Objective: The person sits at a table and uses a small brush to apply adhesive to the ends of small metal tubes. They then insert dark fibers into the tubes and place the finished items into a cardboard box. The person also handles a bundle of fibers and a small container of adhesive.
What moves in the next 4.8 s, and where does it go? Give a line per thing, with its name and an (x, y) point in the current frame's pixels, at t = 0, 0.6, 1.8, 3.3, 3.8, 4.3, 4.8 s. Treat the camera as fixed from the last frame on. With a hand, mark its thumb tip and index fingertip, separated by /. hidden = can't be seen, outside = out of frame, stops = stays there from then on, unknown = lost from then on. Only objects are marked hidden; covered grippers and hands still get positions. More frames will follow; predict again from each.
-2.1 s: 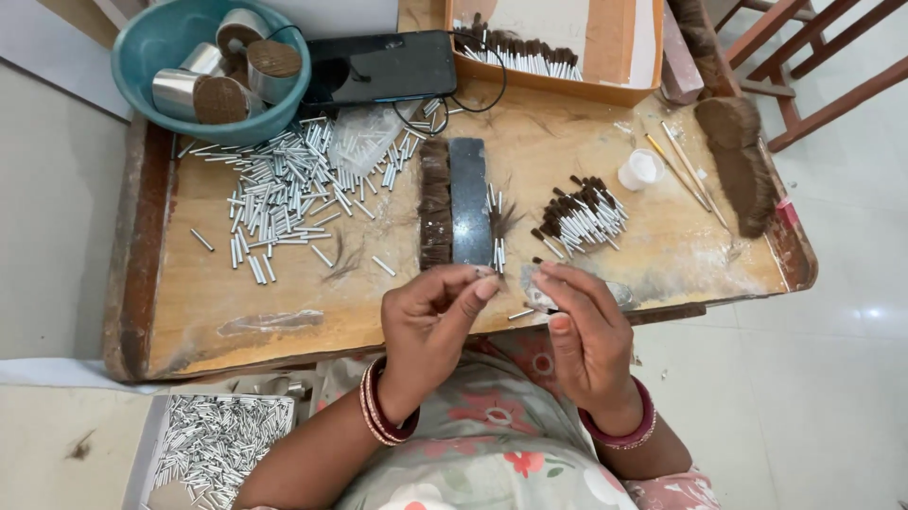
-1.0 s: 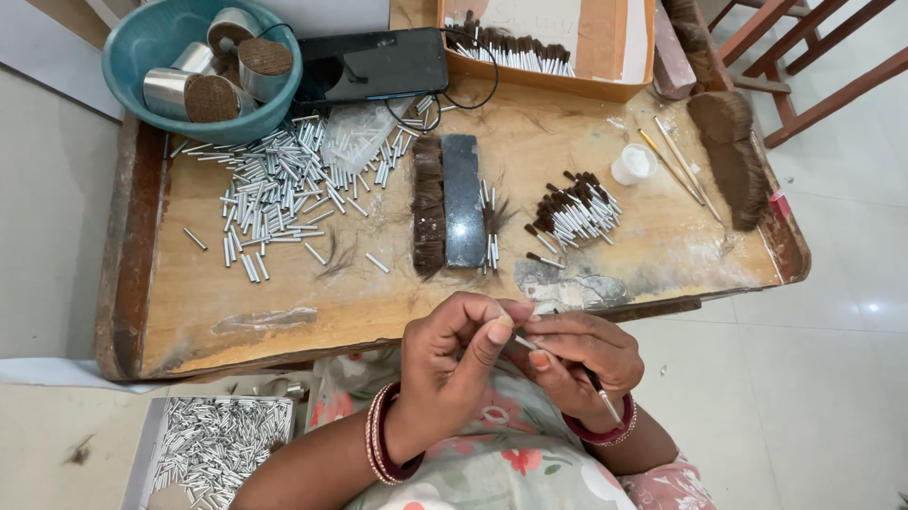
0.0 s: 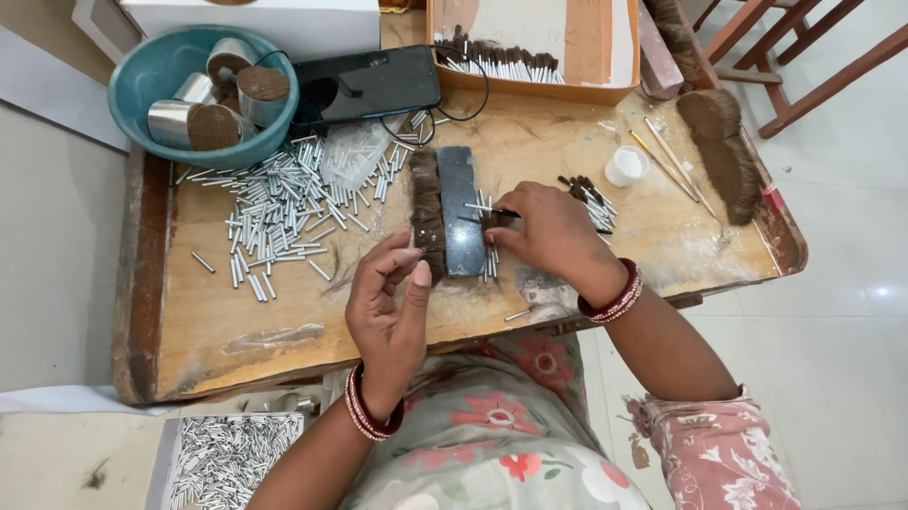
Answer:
thin black-handled brush: (499, 213) (555, 220) (565, 228) (532, 196) (560, 202) (555, 191) (554, 346)
left hand: (423, 271)/(415, 252) (436, 278)/(427, 256) (519, 247)/(513, 234) (427, 282)/(416, 269) (426, 284)/(417, 272) (441, 278)/(437, 260) (484, 310)/(491, 309)
right hand: (488, 233)/(498, 214) (528, 228)/(529, 236) (535, 238)/(535, 245) (528, 195)/(532, 190) (534, 230)/(538, 223) (537, 195)/(548, 188) (512, 326)/(517, 317)

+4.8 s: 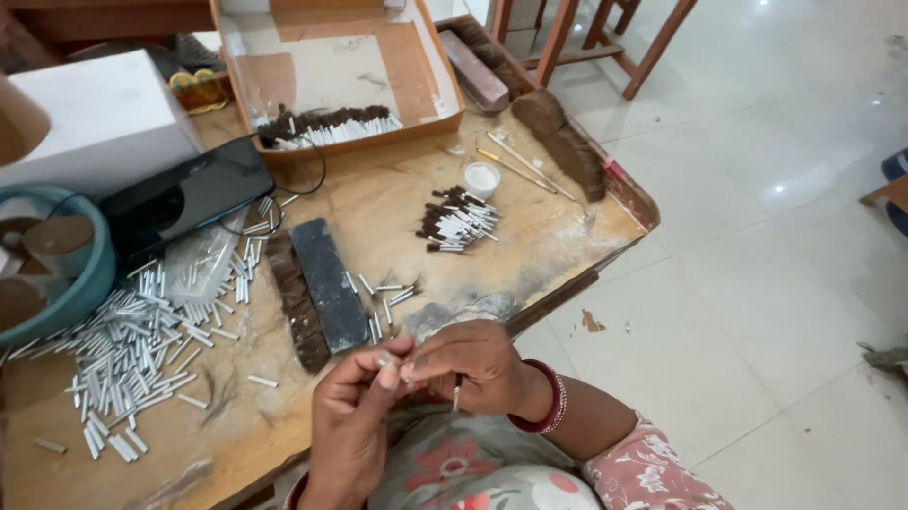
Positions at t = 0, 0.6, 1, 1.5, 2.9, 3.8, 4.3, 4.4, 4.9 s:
thin black-handled brush: (457, 385) (425, 349) (446, 358) (493, 395) (460, 357) (408, 359) (455, 385) (470, 390) (482, 405)
small metal tube with fibers: (390, 363) (348, 353) (345, 360) (386, 395) (383, 277) stops
small metal tube with fibers: hidden hidden hidden hidden (402, 349) (359, 354) (395, 380) (404, 382) (409, 388)
left hand: (388, 369)/(397, 364) (367, 354)/(370, 345) (369, 358)/(372, 350) (380, 384)/(393, 376) (398, 361)/(404, 346) (355, 360)/(361, 353) (392, 388)/(392, 371) (391, 394)/(392, 379) (387, 401)/(388, 381)
right hand: (412, 380)/(412, 371) (433, 347)/(433, 335) (426, 362)/(429, 336) (431, 388)/(438, 375) (412, 369)/(420, 355) (416, 357)/(414, 347) (415, 384)/(415, 365) (421, 385)/(422, 368) (426, 395)/(432, 380)

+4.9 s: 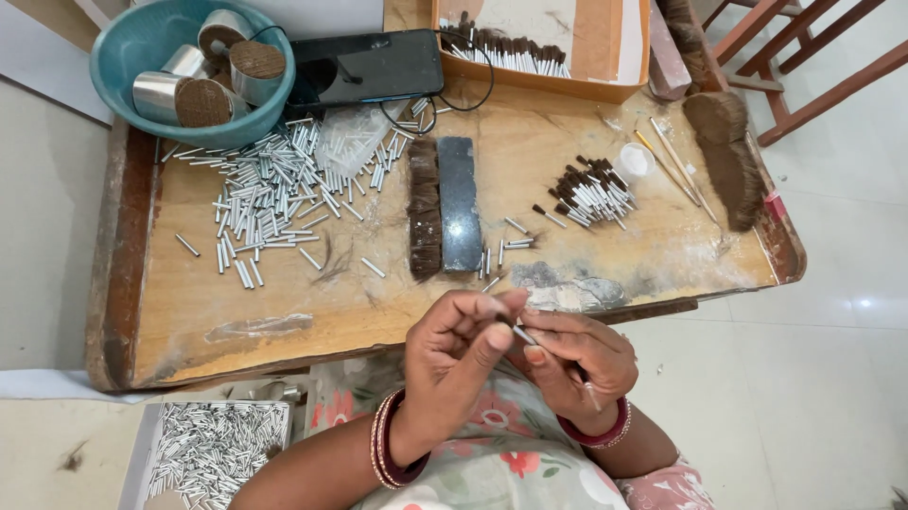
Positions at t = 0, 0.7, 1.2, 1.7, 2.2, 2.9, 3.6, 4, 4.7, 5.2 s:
thin black-handled brush: (583, 377) (612, 236) (554, 300) (529, 302) (563, 342) (575, 381) (559, 247) (566, 297) (530, 300) (563, 337)
small metal tube with fibers: (515, 225) (515, 225) (509, 278) (479, 278) (497, 301) (510, 320) hidden hidden hidden hidden
small metal tube with fibers: (518, 245) (518, 245) (518, 245) (518, 245) (518, 245) (518, 245) (519, 247) (518, 270) (483, 276) (512, 312)
left hand: (498, 333)/(500, 316) (448, 257)/(427, 223) (502, 288)/(504, 275) (480, 288)/(479, 280) (501, 315)/(502, 303) (518, 340)/(522, 337) (440, 270)/(423, 243) (513, 280)/(510, 266) (478, 281)/(481, 278) (513, 322)/(510, 307)
right hand: (530, 345)/(538, 334) (559, 223)/(572, 210) (514, 281)/(541, 253) (531, 301)/(537, 288) (524, 323)/(536, 304) (530, 348)/(537, 343) (532, 249)/(533, 239) (520, 274)/(548, 254) (532, 298)/(537, 287) (525, 327)/(533, 304)

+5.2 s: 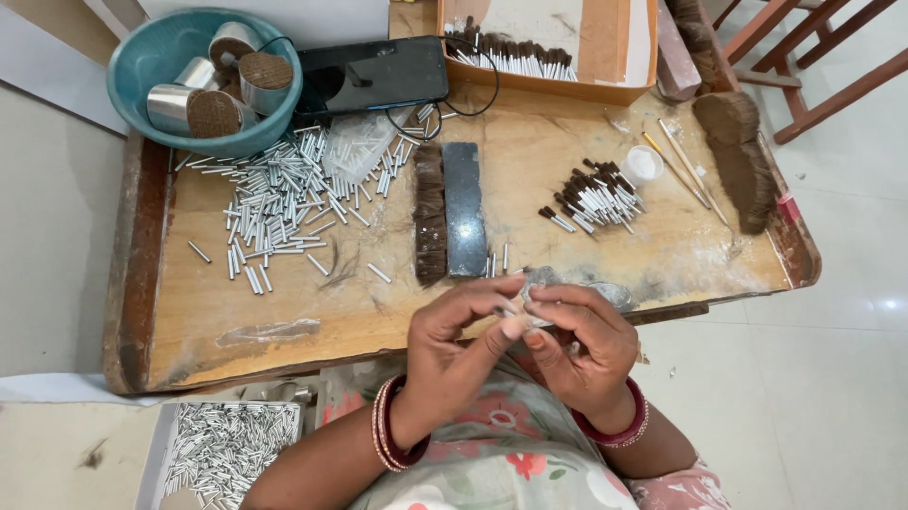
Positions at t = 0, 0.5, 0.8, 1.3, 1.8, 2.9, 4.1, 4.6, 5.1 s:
thin black-handled brush: (566, 339) (587, 370) (583, 375) (547, 275) (565, 314) (586, 376) (570, 401) (552, 252) (565, 314)
small metal tube with fibers: (514, 313) (520, 333) (511, 324) hidden hidden hidden hidden hidden hidden
small metal tube with fibers: (510, 268) (510, 268) (505, 272) (498, 279) (491, 285) (520, 336) (510, 326) (531, 280) (551, 235)
small metal tube with fibers: (505, 256) (505, 256) (505, 256) (505, 256) (505, 256) (505, 256) (505, 256) (509, 278) (512, 300)
left hand: (516, 323)/(513, 308) (495, 321)/(503, 319) (523, 339)/(525, 329) (464, 279)/(445, 248) (487, 298)/(489, 287) (499, 334)/(505, 323) (513, 338)/(521, 339) (446, 264)/(429, 235) (503, 318)/(510, 296)
right hand: (528, 328)/(537, 305) (536, 347)/(544, 333) (530, 349)/(532, 335) (530, 274)/(520, 264) (517, 339)/(557, 259) (530, 349)/(535, 333) (526, 377)/(529, 370) (531, 251)/(514, 233) (524, 317)/(529, 302)

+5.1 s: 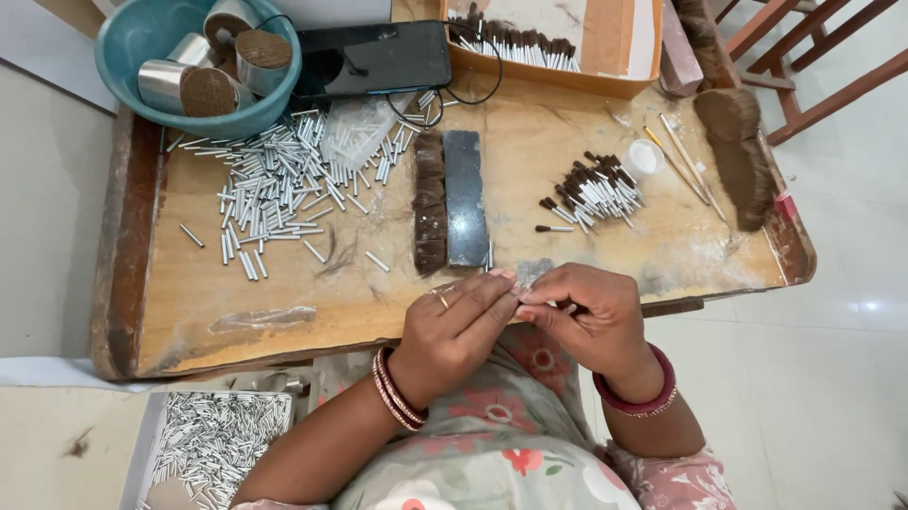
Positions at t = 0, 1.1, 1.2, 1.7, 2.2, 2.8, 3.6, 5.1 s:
thin black-handled brush: (565, 307) (518, 298) (549, 325) (596, 381) (587, 373) (510, 282) (538, 298) (594, 386)
small metal tube with fibers: (516, 292) (458, 278) (457, 282) (511, 335) (519, 317) hidden hidden hidden
small metal tube with fibers: (495, 281) (495, 281) (495, 281) (495, 281) (495, 281) (489, 276) (481, 268) (524, 332)
left hand: (503, 310)/(511, 289) (465, 284)/(468, 279) (463, 287)/(466, 281) (488, 320)/(498, 320) (522, 339)/(534, 328) (441, 270)/(433, 251) (477, 273)/(478, 271) (510, 329)/(513, 321)
right hand: (523, 310)/(529, 295) (522, 296)/(533, 290) (517, 310)/(536, 295) (530, 347)/(537, 334) (532, 344)/(535, 323) (515, 287)/(512, 275) (549, 303)/(550, 287) (533, 344)/(537, 331)

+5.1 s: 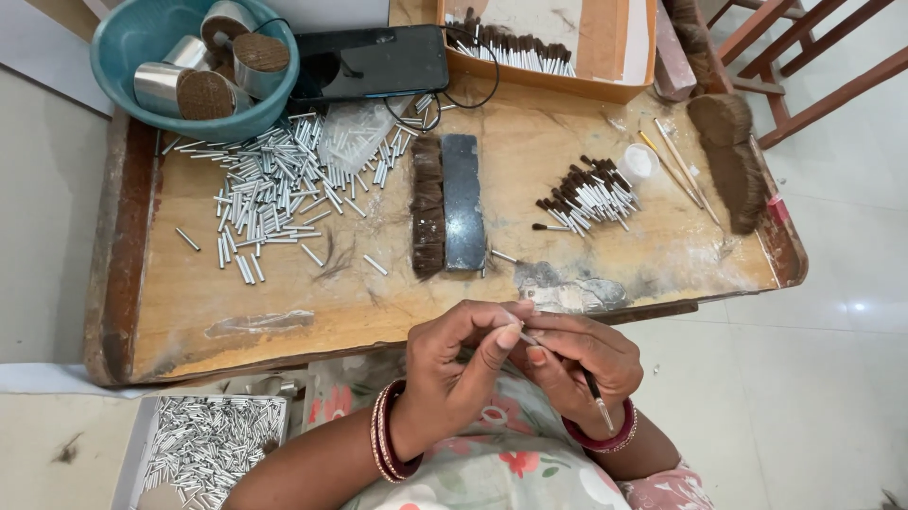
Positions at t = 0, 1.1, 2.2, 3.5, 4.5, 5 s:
thin black-handled brush: (593, 388) (636, 249) (648, 208) (670, 250) (647, 246) (622, 236)
pile of fiber-tipped metal tubes: (589, 195) (589, 195) (594, 184) (593, 195) (607, 189) (608, 195)
left hand: (510, 331)/(512, 323) (489, 259)/(485, 233) (564, 227)/(569, 170) (562, 243)/(572, 159) (600, 153)/(589, 136) (611, 169)/(596, 150)
right hand: (532, 347)/(536, 333) (622, 236)/(627, 228) (644, 211)/(632, 188) (665, 247)/(657, 223) (687, 212)/(653, 189) (657, 200)/(632, 179)

